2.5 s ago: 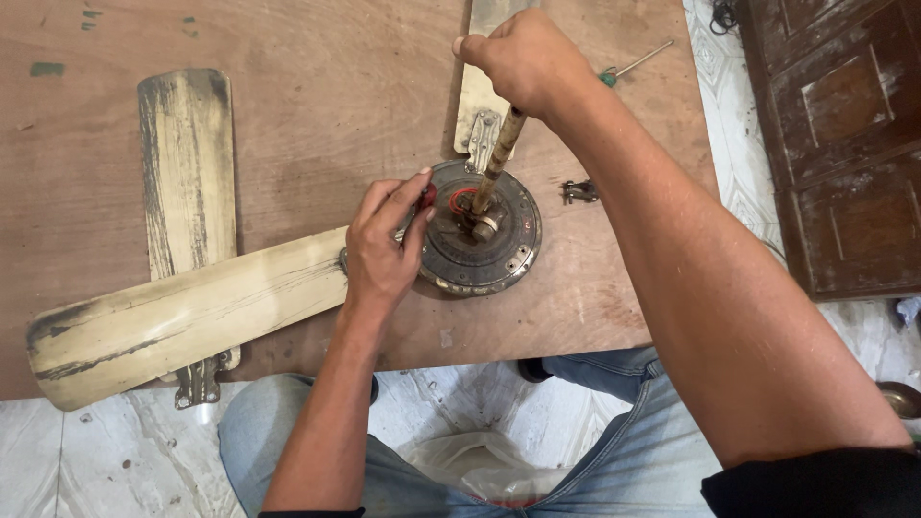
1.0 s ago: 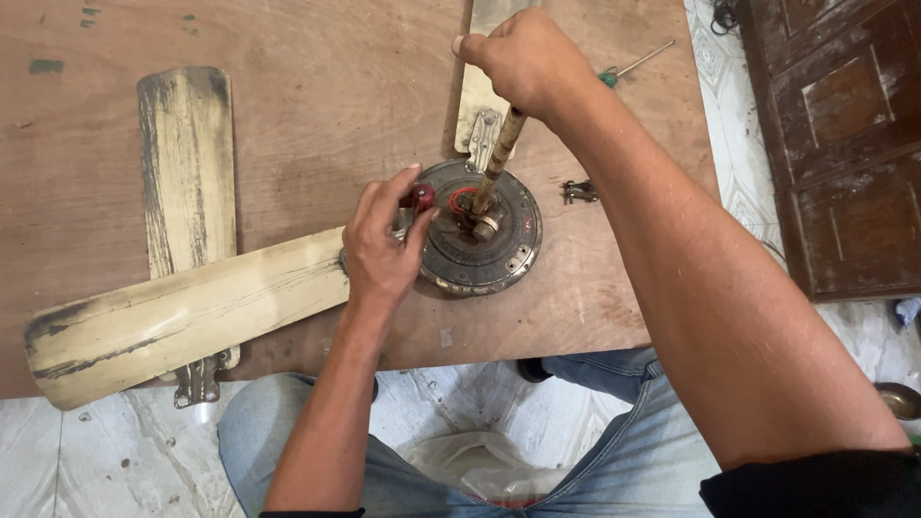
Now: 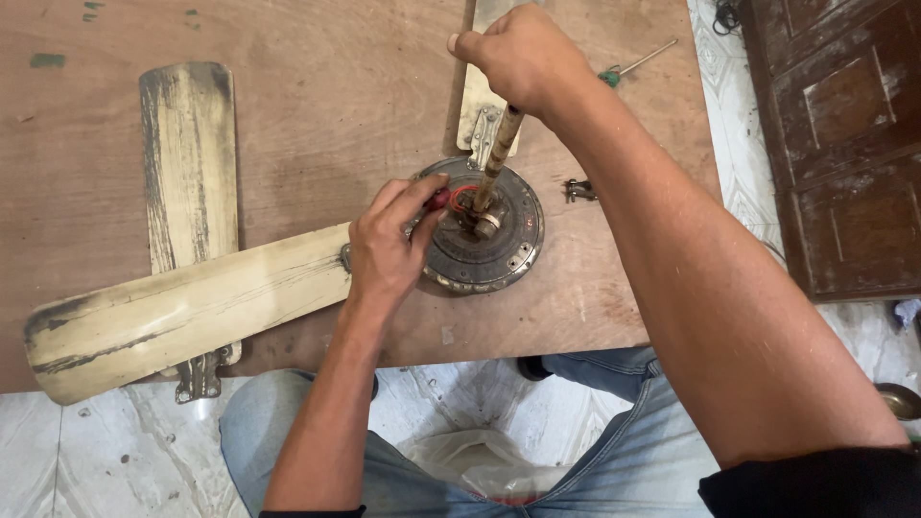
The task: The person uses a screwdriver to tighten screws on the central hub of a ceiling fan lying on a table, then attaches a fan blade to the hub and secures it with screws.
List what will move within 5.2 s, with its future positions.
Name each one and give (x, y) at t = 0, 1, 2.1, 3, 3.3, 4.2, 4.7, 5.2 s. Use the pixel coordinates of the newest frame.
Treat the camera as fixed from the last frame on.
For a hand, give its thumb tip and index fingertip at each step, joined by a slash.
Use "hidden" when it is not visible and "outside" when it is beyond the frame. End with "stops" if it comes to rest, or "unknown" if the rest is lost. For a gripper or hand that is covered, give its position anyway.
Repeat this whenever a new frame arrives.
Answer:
red-handled screwdriver: (436, 200) (425, 198) (429, 202) (429, 196) (430, 202) (434, 222) (410, 212) (386, 202)
left hand: (441, 213)/(441, 176) (433, 207)/(429, 173) (437, 211)/(433, 180) (444, 198)/(446, 223) (410, 190)/(427, 221) (396, 183)/(420, 214) (427, 187)/(427, 227) (400, 204)/(396, 191)
right hand: (459, 46)/(504, 83) (455, 47)/(498, 84) (455, 49)/(495, 82) (445, 51)/(480, 81) (419, 53)/(459, 80) (440, 59)/(473, 87) (439, 47)/(466, 71) (445, 56)/(474, 81)

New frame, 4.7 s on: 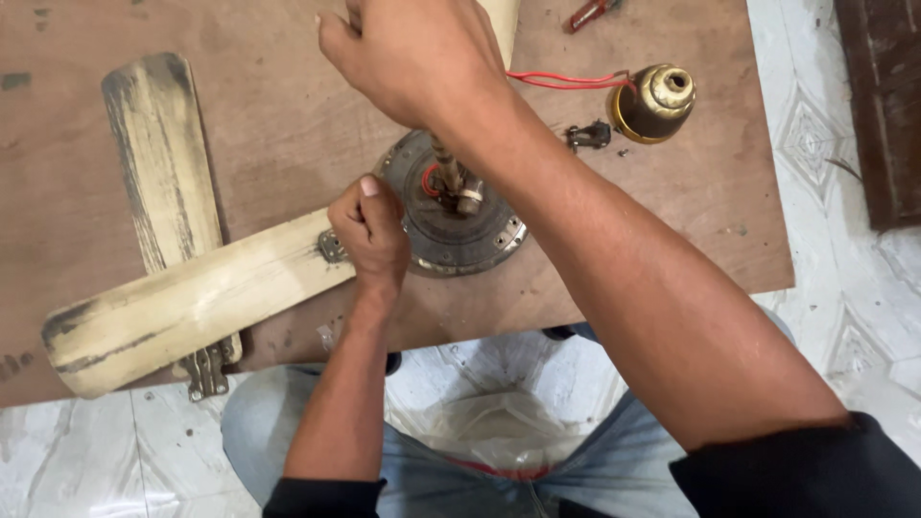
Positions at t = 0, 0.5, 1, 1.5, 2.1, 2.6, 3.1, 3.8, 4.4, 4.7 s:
red-handled screwdriver: (360, 205) (334, 198) (317, 182) (325, 181) (305, 172) (333, 173) (344, 175) (356, 168) stops
left hand: (367, 178)/(382, 218) (350, 197)/(342, 185) (333, 191)/(312, 155) (341, 192)/(309, 146) (325, 184)/(271, 141) (352, 185)/(323, 152) (362, 186)/(332, 152) (363, 181)/(344, 142) (367, 186)/(340, 144) (359, 180)/(343, 143)
right hand: (331, 24)/(374, 45) (347, 31)/(393, 53) (361, 22)/(419, 56) (362, 19)/(424, 58) (357, 16)/(412, 54) stops

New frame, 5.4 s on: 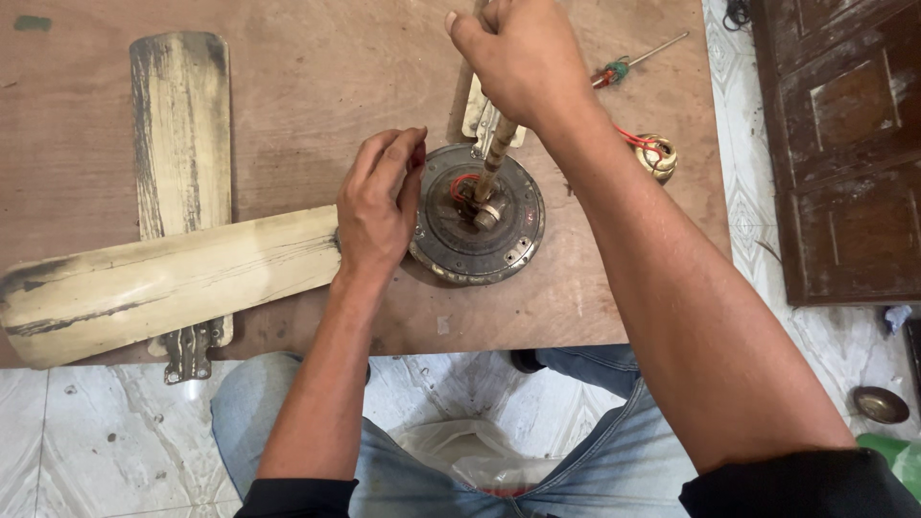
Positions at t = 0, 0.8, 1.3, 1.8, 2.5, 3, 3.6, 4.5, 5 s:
right hand: (454, 18)/(494, 65) (448, 17)/(495, 65) (450, 17)/(494, 66) (455, 17)/(495, 64) (429, 40)/(499, 58) (428, 55)/(486, 40) (434, 44)/(485, 50) (437, 45)/(484, 45) (442, 45)/(489, 51)

